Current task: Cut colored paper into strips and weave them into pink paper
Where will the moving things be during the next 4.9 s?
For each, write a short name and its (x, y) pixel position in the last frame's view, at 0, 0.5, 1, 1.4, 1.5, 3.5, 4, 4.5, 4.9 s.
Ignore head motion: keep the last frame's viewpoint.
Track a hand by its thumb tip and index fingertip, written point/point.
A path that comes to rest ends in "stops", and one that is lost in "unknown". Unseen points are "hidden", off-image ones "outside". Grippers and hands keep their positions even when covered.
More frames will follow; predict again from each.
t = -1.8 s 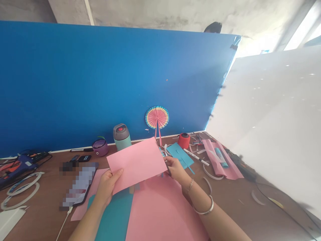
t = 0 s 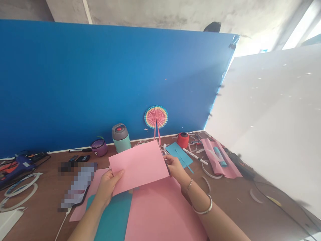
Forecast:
pink paper sheet: (139, 167) (140, 168) (141, 168) (143, 175) (142, 170) hidden (118, 157) stops
black-handled scissors: (165, 158) (165, 158) (165, 157) (168, 157) (171, 158) (155, 172) stops
left hand: (126, 170)/(127, 167) (126, 170)/(127, 167) (126, 170)/(127, 168) (121, 169)/(127, 165) (112, 166)/(125, 162) unknown
right hand: (162, 165)/(160, 163) (162, 164)/(161, 163) (161, 163)/(162, 162) (163, 160)/(166, 160) (164, 159)/(167, 159) (152, 179)/(153, 179) stops

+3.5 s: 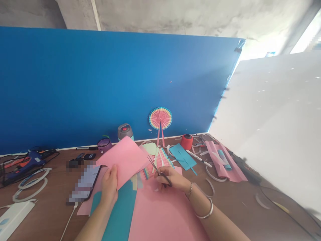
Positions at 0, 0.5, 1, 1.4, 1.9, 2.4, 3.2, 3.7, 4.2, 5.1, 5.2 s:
pink paper sheet: hidden (123, 156) (123, 157) (123, 156) (123, 156) (124, 157) (145, 174) (150, 186) (168, 204) (155, 200) (157, 203)
black-handled scissors: (159, 172) (159, 172) (158, 173) (159, 173) (159, 172) (170, 160) (183, 161) stops
right hand: (156, 179)/(157, 179) (156, 180)/(156, 180) (156, 180)/(156, 180) (155, 179)/(157, 181) (156, 179)/(159, 182) (167, 162)/(170, 162) (185, 160)/(183, 157) (166, 169)/(161, 164) (167, 181)/(164, 178) (172, 178)/(164, 171) (171, 177)/(164, 172)

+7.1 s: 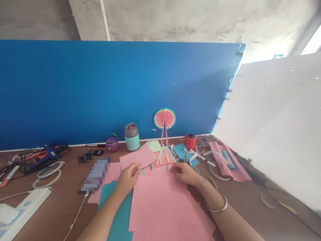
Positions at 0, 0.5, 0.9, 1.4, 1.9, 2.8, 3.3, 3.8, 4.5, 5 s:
pleated pink paper with striped edges: (162, 161) (162, 161) (170, 141) (154, 154) (152, 161) (151, 158) stops
left hand: (139, 169)/(142, 165) (141, 173)/(144, 173) (140, 170)/(142, 163) (142, 169)/(140, 166) (140, 170)/(141, 162) (152, 189)/(152, 183) (150, 181)/(151, 180) (144, 177)/(147, 179) stops
right hand: (179, 175)/(172, 173) (175, 172)/(168, 169) (181, 159)/(176, 149) (173, 176)/(160, 170) (171, 176)/(164, 172) (183, 162)/(180, 161) (197, 159)/(192, 154) (179, 163)/(173, 161) (162, 148)/(159, 148) (155, 145)/(155, 144)

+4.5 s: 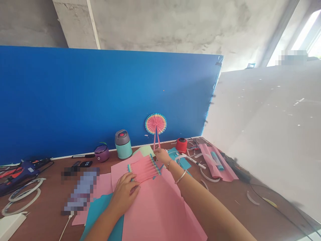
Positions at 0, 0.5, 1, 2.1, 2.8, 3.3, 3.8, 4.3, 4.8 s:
white tape roll: hidden hidden (149, 143) (160, 158) (151, 168) (151, 169) (149, 174) stops
left hand: (137, 187)/(141, 187) (137, 186)/(140, 187) (138, 188)/(142, 188) (138, 185)/(141, 180) (141, 187)/(145, 173) (140, 186)/(146, 175) (139, 184)/(143, 182) (140, 185)/(144, 179) (140, 185)/(143, 182)
right hand: (155, 154)/(152, 154) (147, 151)/(148, 151) (149, 147)/(147, 148) (161, 169)/(160, 170) (155, 181)/(150, 182) (154, 183)/(150, 183) (153, 186)/(149, 187) stops

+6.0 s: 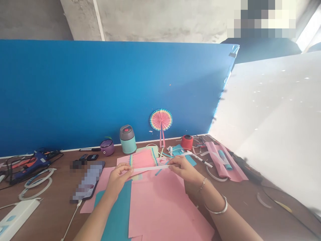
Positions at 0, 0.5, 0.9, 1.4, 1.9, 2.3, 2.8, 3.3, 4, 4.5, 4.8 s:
white tape roll: (173, 161) (173, 164) (174, 164) (175, 165) (175, 165) (175, 165) (175, 165) (176, 160) (190, 155) (200, 160) (200, 160)
white tape strip: (149, 168) (153, 175) (154, 176) (154, 176) (154, 176) (154, 176) (154, 176) (152, 168) (146, 167) (143, 164) (152, 176)
left hand: (135, 169)/(133, 173) (135, 177)/(134, 181) (135, 179)/(134, 182) (132, 178)/(132, 181) (132, 178)/(132, 181) (132, 180)/(132, 182) (133, 178)/(132, 180) (132, 172)/(132, 176) (123, 166)/(125, 168) (129, 170)/(131, 171) (135, 176)/(140, 178)
right hand: (171, 166)/(168, 168) (178, 169)/(177, 175) (180, 171)/(181, 177) (181, 171)/(183, 176) (182, 171)/(182, 176) (183, 172)/(181, 176) (179, 170)/(177, 175) (179, 163)/(178, 169) (187, 153)/(186, 157) (176, 168)/(166, 148) (161, 179)/(154, 170)

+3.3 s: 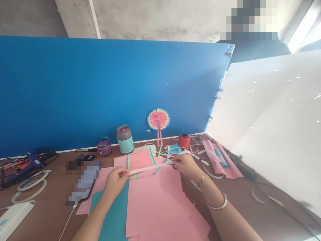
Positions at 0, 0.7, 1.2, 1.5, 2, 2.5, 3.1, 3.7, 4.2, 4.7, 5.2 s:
white tape roll: (174, 159) (187, 153) (197, 158) stops
white tape strip: (149, 167) (143, 166) (140, 163) (149, 175) (147, 170) (148, 168) (149, 168) (148, 160) (150, 175) (150, 179) (151, 179)
left hand: (129, 172)/(129, 176) (120, 166)/(122, 167) (126, 169)/(128, 171) (132, 176)/(137, 177) (131, 171)/(131, 176) (130, 170)/(131, 174) (129, 169)/(129, 173) (131, 164)/(130, 168) (131, 178)/(130, 183) (129, 181)/(130, 186) (128, 183)/(130, 187)
right hand: (176, 162)/(176, 168) (184, 152)/(183, 156) (173, 167)/(163, 148) (159, 178)/(151, 169) (166, 169)/(162, 163) (165, 169)/(161, 169) (171, 165)/(169, 170) (170, 152)/(166, 151) (172, 169)/(172, 172) (172, 174)/(169, 167) (174, 176)/(171, 166)

